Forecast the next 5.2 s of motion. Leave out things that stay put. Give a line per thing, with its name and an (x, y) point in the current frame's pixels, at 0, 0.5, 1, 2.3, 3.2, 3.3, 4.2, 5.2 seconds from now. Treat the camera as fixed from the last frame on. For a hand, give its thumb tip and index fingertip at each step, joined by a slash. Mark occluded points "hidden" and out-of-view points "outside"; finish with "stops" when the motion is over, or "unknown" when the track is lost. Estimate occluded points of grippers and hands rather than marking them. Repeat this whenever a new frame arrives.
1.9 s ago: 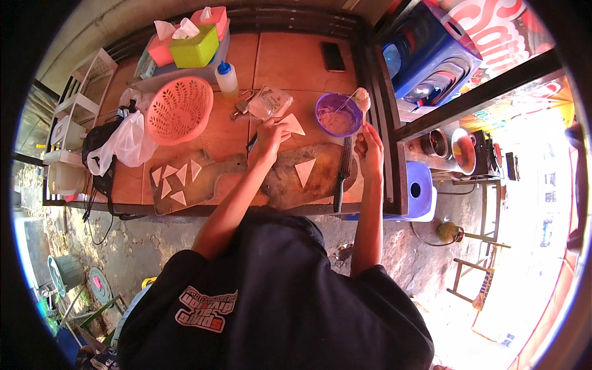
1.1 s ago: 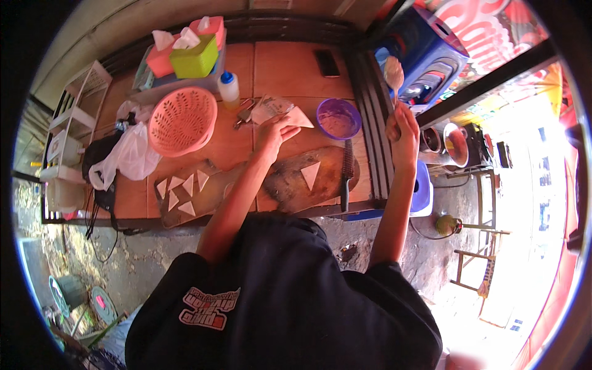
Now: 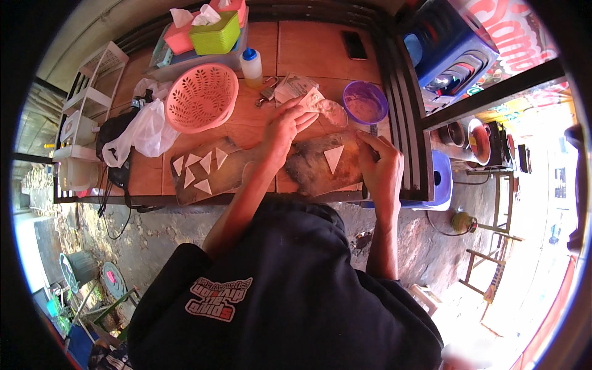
metal spoon: (344, 124) (348, 119) (344, 126) (357, 126) (351, 128) (350, 126) (336, 127) (337, 129)
triangular pastry wrapper: (314, 101) (322, 112) (311, 105) (314, 108) (315, 114) stops
left hand: (299, 108)/(307, 97) (305, 114)/(314, 103) (295, 114)/(306, 98) (291, 114)/(308, 103) (301, 120)/(313, 102) (302, 120)/(313, 105) (302, 125)/(310, 102) (302, 126)/(305, 100)
right hand: (364, 144)/(362, 131) (366, 141)/(365, 131) (363, 148)/(360, 138) (380, 153)/(378, 140) (371, 154)/(369, 141) (370, 154)/(370, 143) (359, 157)/(358, 145) (360, 158)/(358, 145)

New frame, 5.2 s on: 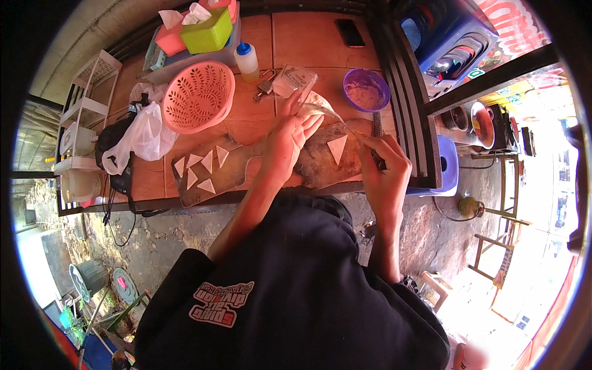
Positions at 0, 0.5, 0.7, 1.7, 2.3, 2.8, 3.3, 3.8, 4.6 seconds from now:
metal spoon: (339, 118) (337, 119) (333, 123) (361, 119) (359, 120) (363, 115) (359, 112) (361, 121) (373, 100)
triangular pastry wrapper: (317, 104) (318, 104) (319, 106) (311, 100) (312, 104) (319, 108) (319, 108) (309, 99) (296, 94)
left hand: (302, 118)/(304, 91) (304, 117)/(302, 92) (307, 116)/(304, 93) (283, 113)/(303, 89) (288, 117)/(300, 88) (290, 121)/(298, 87) (292, 121)/(299, 89) (278, 113)/(297, 86) (267, 107)/(280, 79)
right hand: (365, 147)/(362, 134) (362, 151)/(358, 137) (359, 149)/(354, 136) (377, 145)/(377, 134) (378, 147)/(377, 136) (381, 140)/(381, 129) (377, 138)/(375, 126) (382, 145)/(380, 135) (378, 106)/(382, 103)

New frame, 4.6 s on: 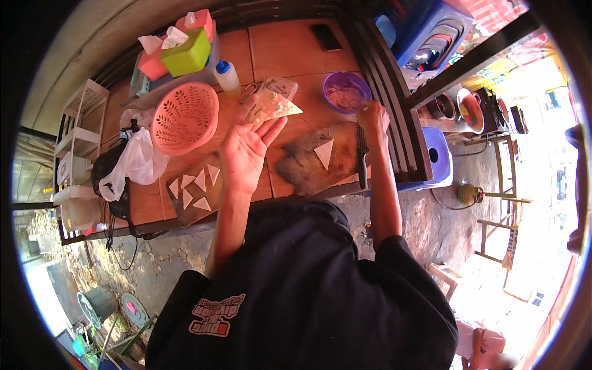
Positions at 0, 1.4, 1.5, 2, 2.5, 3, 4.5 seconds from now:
triangular pastry wrapper: (274, 106) (302, 145) (302, 145) (302, 148) (308, 152) stops
left hand: (247, 123)/(257, 94) (264, 130)/(293, 119) (266, 132)/(293, 119) (277, 140)/(288, 132) (292, 149)/(295, 139) (299, 156)/(301, 147) (296, 157)/(297, 154)
right hand: (361, 106)/(365, 103) (313, 156)/(308, 128) (312, 156)/(307, 128) (312, 156)/(306, 131) (311, 156)/(308, 146) (319, 151)/(320, 148) (327, 149)/(324, 147)

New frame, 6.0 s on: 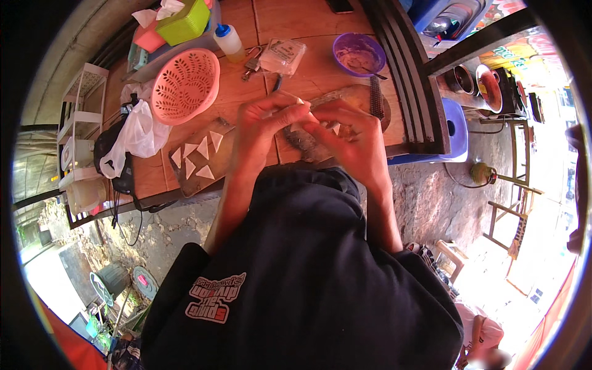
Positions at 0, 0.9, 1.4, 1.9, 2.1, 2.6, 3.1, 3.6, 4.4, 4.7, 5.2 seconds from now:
metal spoon: (368, 70) (368, 70) (368, 70) (368, 70) (368, 70) (375, 70) (378, 62) (377, 66) (374, 55) (386, 48) (406, 20)
triangular pastry wrapper: (302, 104) (297, 109) (228, 152) (223, 159) stops
left hand: (303, 110)/(307, 108) (297, 121)/(295, 107) (230, 154)/(221, 149) (255, 122)/(252, 129) (291, 116)/(289, 132) (337, 110)/(326, 97) (355, 89)/(324, 64) (358, 86)/(320, 64) (339, 110)/(329, 95) (339, 118)/(330, 106) (342, 111)/(334, 113)
right hand: (309, 128)/(309, 114) (309, 116)/(307, 113) (317, 108)/(313, 107) (353, 110)/(357, 112) (346, 103)/(353, 107) (381, 71)/(374, 87) (379, 70)/(376, 66) (379, 79)/(375, 75) (397, 77)/(390, 73) (392, 73)/(388, 66) (414, 51)/(407, 42)

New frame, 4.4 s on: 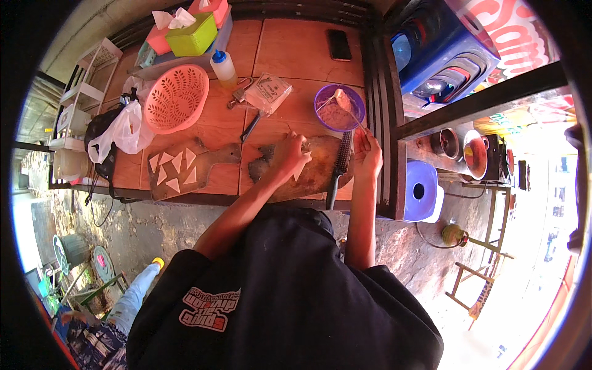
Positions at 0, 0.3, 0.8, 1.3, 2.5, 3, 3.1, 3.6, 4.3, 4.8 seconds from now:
metal spoon: (351, 110) (362, 106) (386, 82) (379, 98) (288, 131) (289, 131) (283, 135) (295, 132) (277, 135) (274, 139)
triangular pastry wrapper: (299, 170) (299, 170) (299, 171) (294, 147) (248, 130) (247, 126) (244, 127) (235, 130) (238, 134) (243, 137)
left hand: (308, 156)/(303, 140) (307, 163)/(301, 150) (312, 158)/(304, 157) (298, 136)/(297, 132) (253, 118)/(267, 117) (249, 117)/(263, 115) (247, 118)/(262, 114) (237, 118)/(255, 112) (246, 120)/(259, 115) (251, 125)/(265, 117)
right hand: (372, 134)/(365, 129) (364, 131)/(363, 123) (386, 113)/(383, 103) (385, 121)/(379, 117) (319, 160)/(316, 147) (317, 162)/(312, 148) (316, 161)/(311, 147) (320, 161)/(318, 149) (308, 163)/(303, 147) (306, 163)/(300, 147)

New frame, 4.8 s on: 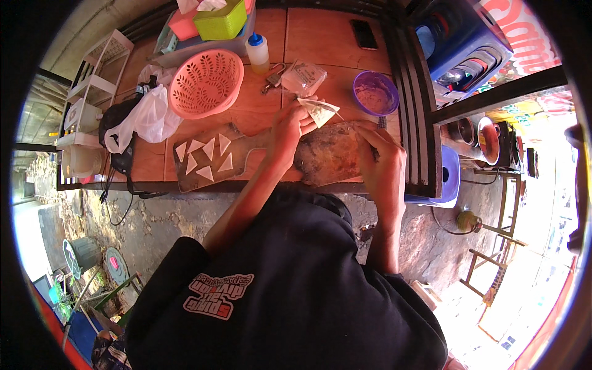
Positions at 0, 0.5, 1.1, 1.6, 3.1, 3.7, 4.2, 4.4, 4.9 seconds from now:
metal spoon: (340, 117) (344, 121) (356, 117) (358, 123) (326, 130) (328, 134) (335, 136) (335, 138) (350, 146)
left hand: (303, 106)/(314, 98) (296, 102)/(310, 95) (299, 108)/(313, 102) (291, 105)/(308, 98) (296, 105)/(311, 96) (292, 100)/(313, 101) (296, 104)/(311, 106) (294, 108)/(311, 109) (291, 106)/(307, 104)
right hand: (367, 142)/(361, 126) (369, 149)/(365, 135) (376, 144)/(372, 132) (376, 146)/(373, 138) (343, 150)/(339, 146) (346, 152)/(345, 145) (355, 155)/(355, 144) (357, 156)/(356, 145) (373, 164)/(372, 153)

